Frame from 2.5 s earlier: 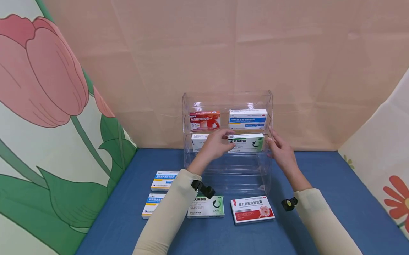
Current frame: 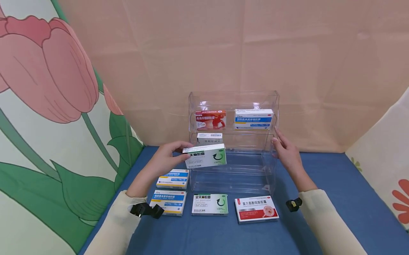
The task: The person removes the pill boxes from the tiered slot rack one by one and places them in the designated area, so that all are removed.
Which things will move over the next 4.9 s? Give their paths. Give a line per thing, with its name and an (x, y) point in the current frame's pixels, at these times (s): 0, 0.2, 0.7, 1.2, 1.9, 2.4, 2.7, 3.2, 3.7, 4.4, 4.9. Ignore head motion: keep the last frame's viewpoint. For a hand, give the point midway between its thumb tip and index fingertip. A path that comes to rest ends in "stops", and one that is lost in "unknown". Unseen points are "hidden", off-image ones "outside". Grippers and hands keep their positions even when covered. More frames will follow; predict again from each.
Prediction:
white and green pill box: (205, 156) (196, 160) (164, 177) (143, 179) (135, 185) (137, 180) stops
left hand: (189, 152) (178, 156) (150, 169) (130, 172) (121, 176) (124, 172) (130, 169) (153, 152) (173, 144) (193, 140) (200, 135)

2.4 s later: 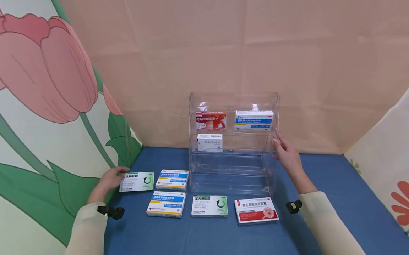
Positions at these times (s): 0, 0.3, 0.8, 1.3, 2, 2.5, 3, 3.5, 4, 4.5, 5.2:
small white pill box: (210, 142) (210, 142) (210, 142) (210, 142) (210, 142) (210, 142) (210, 142) (212, 143) (215, 141) (213, 133) (183, 149)
left hand: (123, 172) (129, 169) (153, 153) (172, 145) (193, 141) (200, 136) (204, 136) (206, 139) (209, 137) (206, 132) (175, 147)

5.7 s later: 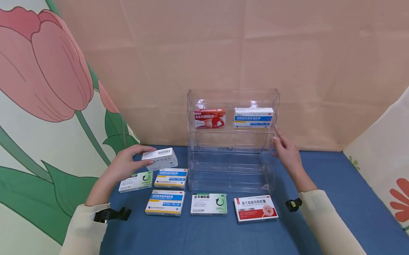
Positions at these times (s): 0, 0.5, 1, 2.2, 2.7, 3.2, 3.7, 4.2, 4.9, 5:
small white pill box: (160, 159) (142, 171) (135, 182) (127, 203) (127, 203) (121, 206) stops
left hand: (151, 156) (135, 167) (127, 177) (122, 195) (124, 196) (124, 191) (138, 174) (155, 155) (182, 136) (188, 134)

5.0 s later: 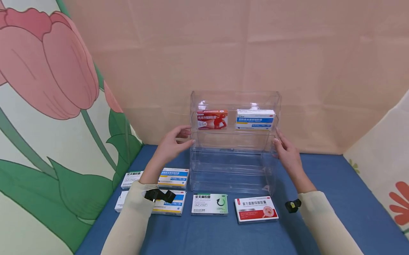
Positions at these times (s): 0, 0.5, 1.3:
left hand: (191, 134) (209, 126) (229, 115)

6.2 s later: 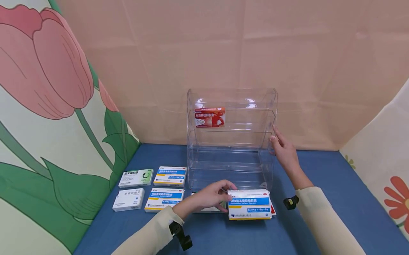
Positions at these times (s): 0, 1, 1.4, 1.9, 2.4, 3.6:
blue, white and yellow pill box: (249, 205) (258, 235) stops
left hand: (232, 193) (238, 221) (238, 222) (239, 224) (236, 218) (207, 137)

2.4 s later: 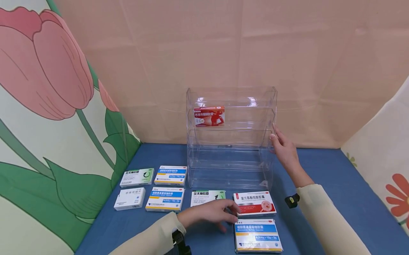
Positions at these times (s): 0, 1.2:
left hand: (236, 217) (206, 136)

